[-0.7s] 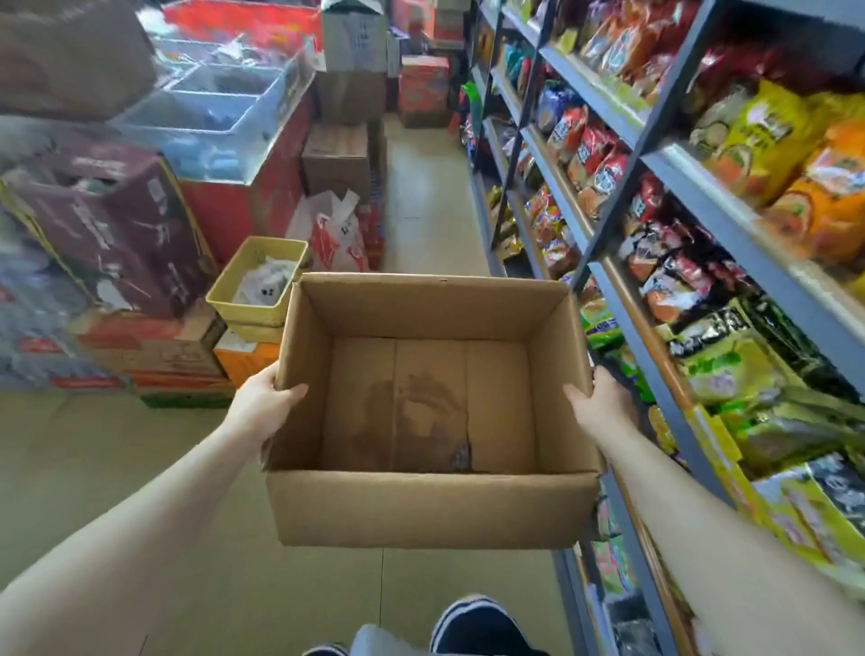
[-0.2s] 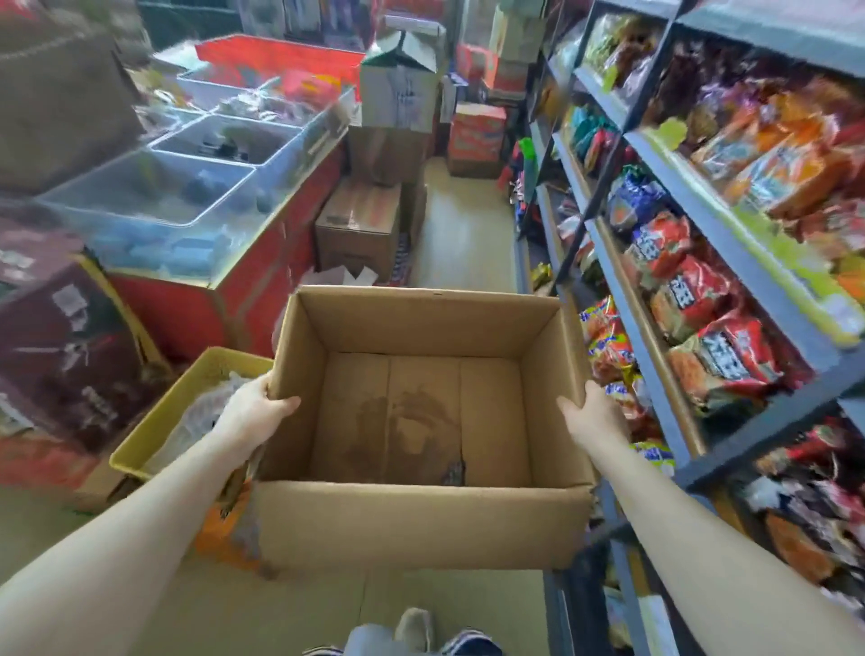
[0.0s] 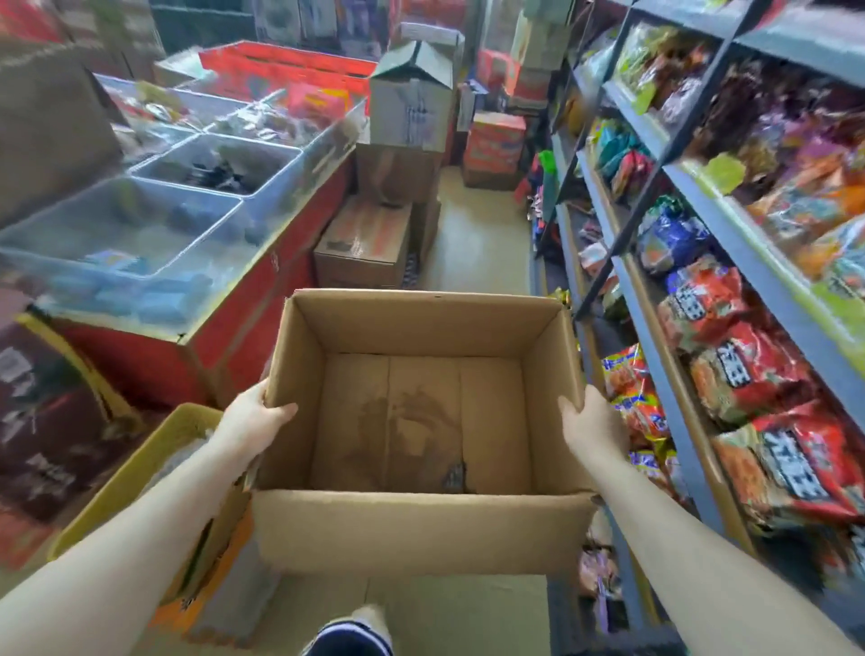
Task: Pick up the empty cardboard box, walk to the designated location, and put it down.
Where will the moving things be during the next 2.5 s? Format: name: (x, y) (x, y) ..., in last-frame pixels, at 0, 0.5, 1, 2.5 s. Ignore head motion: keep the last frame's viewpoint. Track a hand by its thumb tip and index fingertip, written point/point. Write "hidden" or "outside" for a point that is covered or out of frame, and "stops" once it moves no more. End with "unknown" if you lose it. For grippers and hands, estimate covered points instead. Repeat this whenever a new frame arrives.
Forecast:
empty brown cardboard box: (426, 430) (426, 266) (403, 220) (385, 166)
left hand: (295, 410)/(294, 393) (347, 248)/(340, 246) (343, 232)/(336, 244) (359, 180)/(349, 175)
right hand: (565, 394)/(584, 388) (508, 229)/(520, 235) (454, 167)/(451, 171) (421, 167)/(417, 158)

